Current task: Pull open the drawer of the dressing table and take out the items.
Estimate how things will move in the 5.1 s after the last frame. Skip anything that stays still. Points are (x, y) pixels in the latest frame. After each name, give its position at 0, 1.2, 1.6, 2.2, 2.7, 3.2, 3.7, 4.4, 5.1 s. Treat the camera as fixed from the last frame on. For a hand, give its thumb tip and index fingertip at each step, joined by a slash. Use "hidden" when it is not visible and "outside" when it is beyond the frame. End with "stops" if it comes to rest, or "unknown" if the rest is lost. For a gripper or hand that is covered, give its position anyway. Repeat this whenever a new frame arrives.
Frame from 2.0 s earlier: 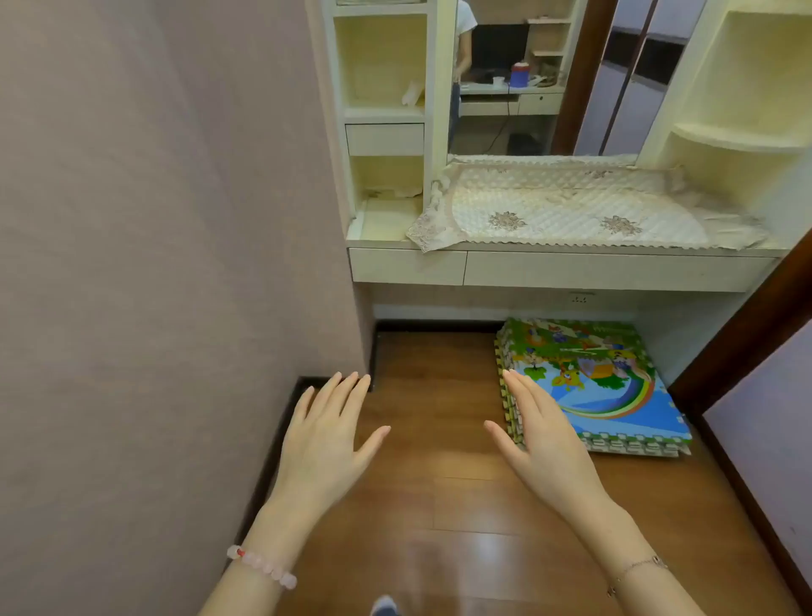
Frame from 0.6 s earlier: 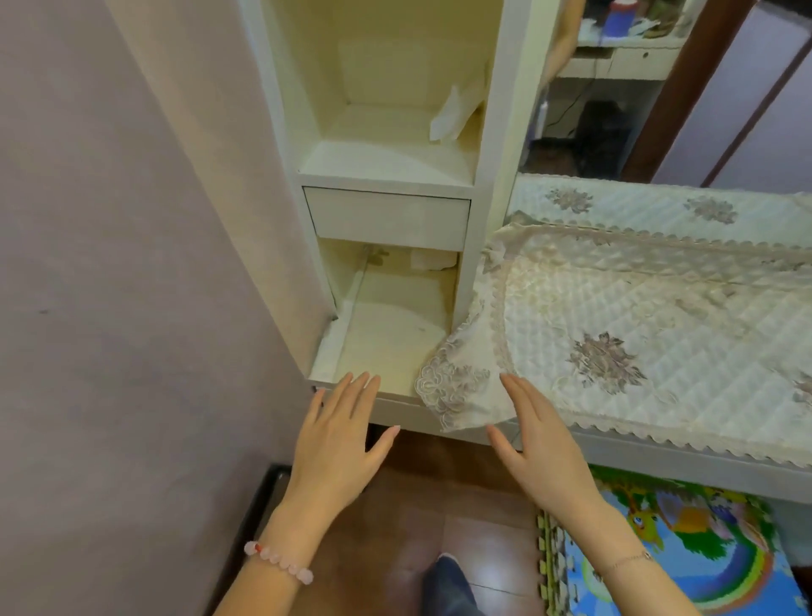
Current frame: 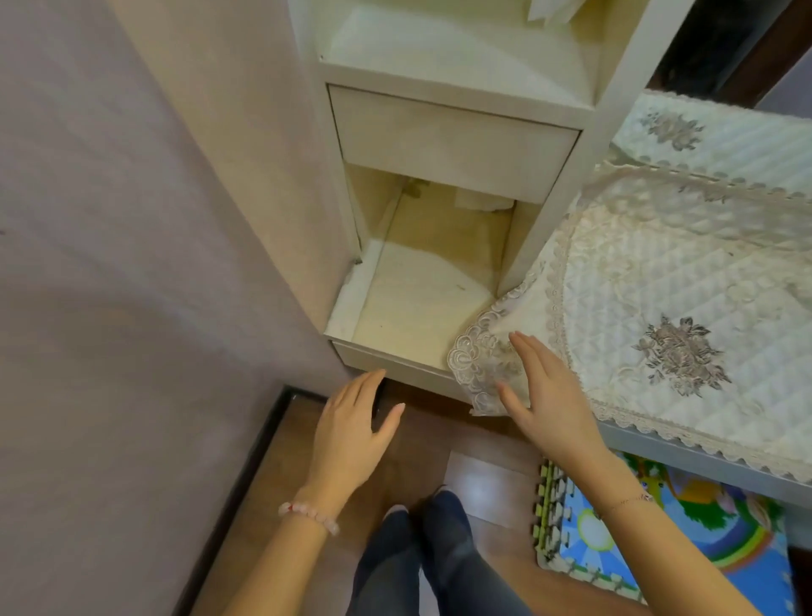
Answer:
small cream drawer with brown wooden bottom: (412, 373) (419, 387) (431, 413) (416, 465) (424, 471) stops
left hand: (400, 403)/(385, 371) (374, 396)/(403, 394) (354, 452)/(385, 453) (326, 529)/(358, 529) (331, 605)/(326, 547) (370, 603)/(354, 512) (589, 562)/(568, 481) (728, 463)/(720, 416) (679, 448)/(703, 422)
right hand: (496, 377)/(510, 332) (484, 378)/(484, 340) (486, 384)/(485, 349) (485, 417)/(492, 376) (461, 568)/(479, 505) outside/(543, 569) outside/(731, 585) (751, 538)/(777, 520) (672, 480)/(638, 453)

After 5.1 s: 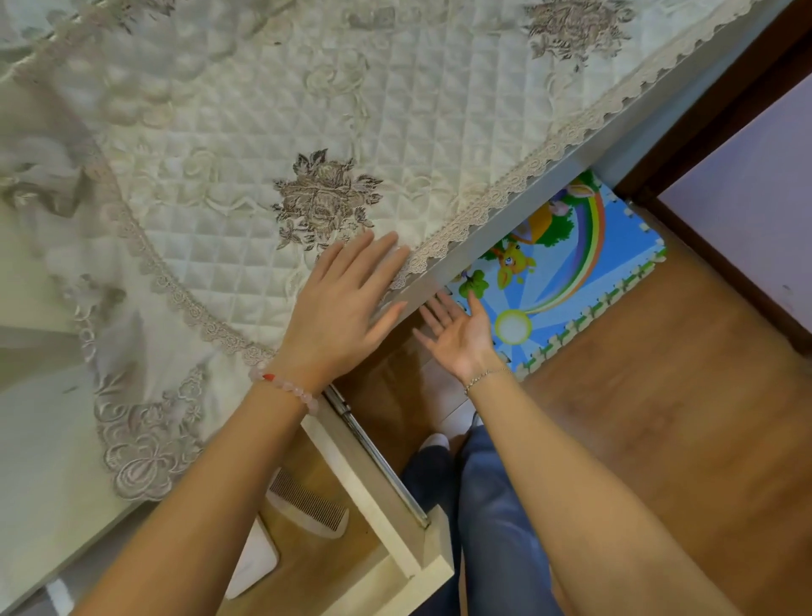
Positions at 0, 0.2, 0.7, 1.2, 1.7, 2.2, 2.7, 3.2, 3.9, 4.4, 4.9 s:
wide cream drawer with pale bottom: (469, 254) (472, 254) (520, 274) (564, 324) (541, 326) stops
left hand: (402, 294)/(399, 244) (398, 309)/(394, 255) (394, 340)/(386, 274) (392, 352)/(390, 287) (457, 419)/(451, 348) (604, 541)/(588, 432) (801, 490)/(776, 383) outside outside outside (773, 10)/outside
right hand: (463, 289)/(432, 292) (463, 291)/(427, 290) (523, 354)/(479, 349) (612, 450)/(551, 435) (663, 504)/(664, 465) outside outside outside outside outside (768, 51)/(728, 71)

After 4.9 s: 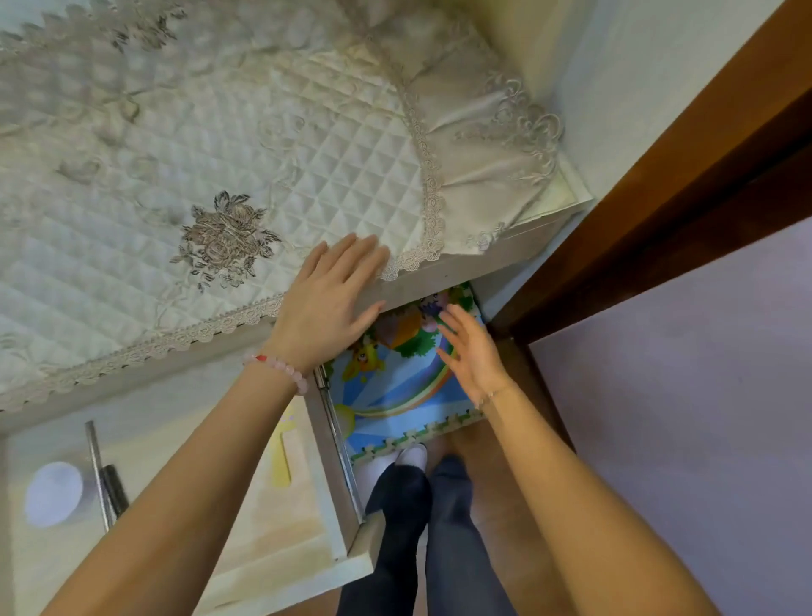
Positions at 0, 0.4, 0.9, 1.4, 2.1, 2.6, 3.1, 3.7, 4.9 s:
small cream drawer with brown wooden bottom: (463, 267) (457, 272) (464, 300) (482, 343) (476, 368) stops
left hand: (383, 298)/(380, 248) (372, 304)/(372, 249) (370, 315)/(367, 262) (371, 329)/(369, 268) (396, 394)/(388, 326) (408, 450)/(390, 373) (420, 442)/(386, 377) (470, 478)/(412, 432) (443, 394)/(391, 371)
right hand: (451, 310)/(444, 305) (457, 292)/(425, 293) (481, 340)/(443, 339) (518, 430)/(476, 423) (556, 479)/(579, 448) (534, 458)/(589, 390) (547, 424)/(579, 340) (579, 412)/(572, 338) (470, 374)/(500, 327)

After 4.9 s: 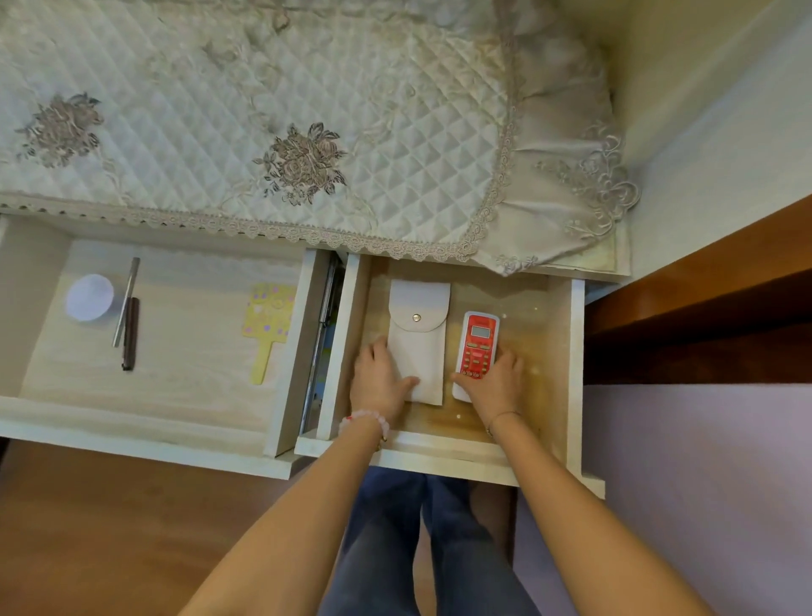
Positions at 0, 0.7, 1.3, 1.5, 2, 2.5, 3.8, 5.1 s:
cream snap-button pouch: (417, 340) (418, 344) (400, 296) (406, 228) (418, 154) (411, 159) stops
red and white remote control: (476, 354) (473, 354) (482, 306) (484, 247) (501, 160) stops
left hand: (417, 378)/(384, 338) (400, 362)/(392, 347) (363, 328)/(359, 306) (374, 262)/(368, 242) (378, 184)/(384, 161) (379, 191)/(367, 154) (234, 460)/(185, 408) (6, 385)/outside
right hand: (448, 374)/(495, 349) (468, 372)/(483, 355) (479, 336)/(499, 305) (487, 271)/(510, 241) (510, 196)/(517, 170) (499, 212)/(534, 165) (332, 433)/(347, 357) (194, 369)/(225, 320)

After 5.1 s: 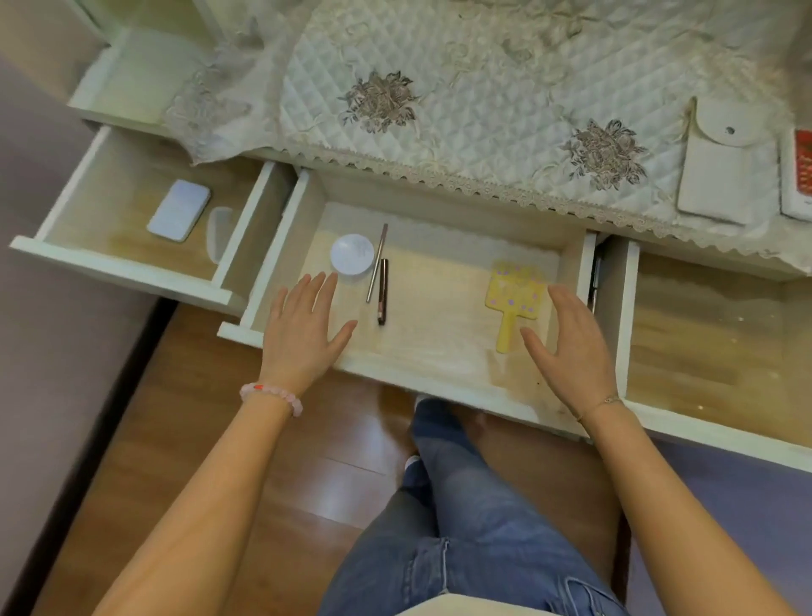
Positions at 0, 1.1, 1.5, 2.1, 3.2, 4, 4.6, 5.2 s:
round white cosmetic jar: (351, 254) (351, 254) (355, 255) (351, 259) (477, 139) (549, 132) stops
yellow hand mirror: (513, 297) (513, 297) (514, 297) (510, 294) (606, 184) (636, 137) stops
left hand: (351, 317)/(328, 278) (357, 264)/(347, 225) (360, 276)/(345, 240) (345, 264)/(338, 243) (470, 143)/(463, 120) (545, 130)/(531, 115) (449, 190)/(449, 156) (318, 261)/(308, 234)
right hand: (525, 325)/(553, 285) (482, 316)/(522, 298) (492, 334)/(517, 328) (489, 332)/(495, 337) (574, 229)/(584, 224) (616, 173)/(625, 174) (558, 220)/(590, 197) (467, 303)/(495, 278)

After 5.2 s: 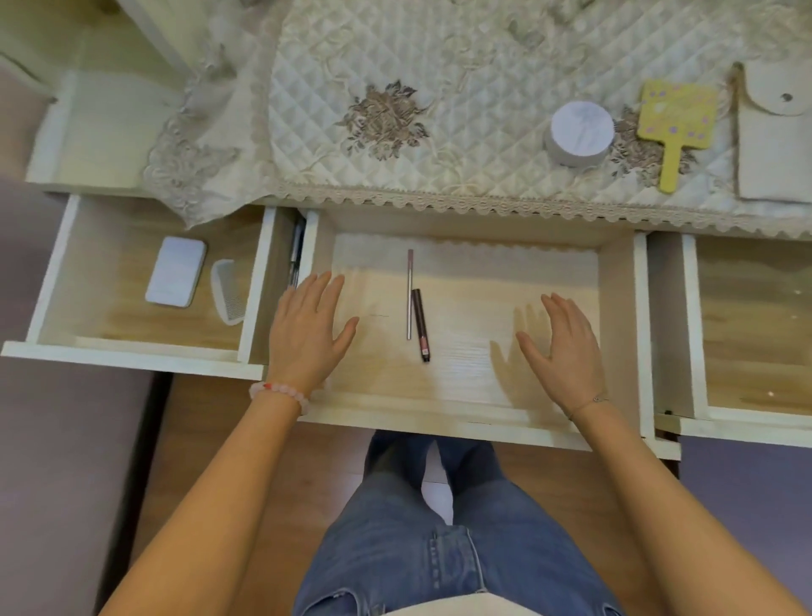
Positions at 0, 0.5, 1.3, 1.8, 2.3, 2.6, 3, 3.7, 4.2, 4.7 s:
thin silver makeup pencil: (410, 295) (410, 295) (377, 285) (382, 278) (414, 161) (441, 113) (472, 126) (470, 134) stops
black makeup pen: (421, 325) (421, 325) (462, 310) (470, 296) (517, 203) (523, 137) (529, 136) (527, 143) stops
left hand: (354, 315)/(334, 283) (341, 303)/(328, 272) (389, 310)/(378, 299) (376, 308)/(378, 297) (407, 203)/(409, 186) (435, 143)/(436, 131) (461, 149)/(463, 141) (404, 189)/(389, 154) (367, 295)/(339, 258) (261, 355)/(219, 318)
right hand: (521, 332)/(544, 298) (428, 325)/(449, 305) (461, 318)/(464, 316) (470, 305)/(473, 304) (513, 209)/(517, 209) (524, 142)/(524, 144) (530, 141)/(532, 149) (550, 199)/(586, 170) (525, 296)/(556, 258) (426, 317)/(447, 266)

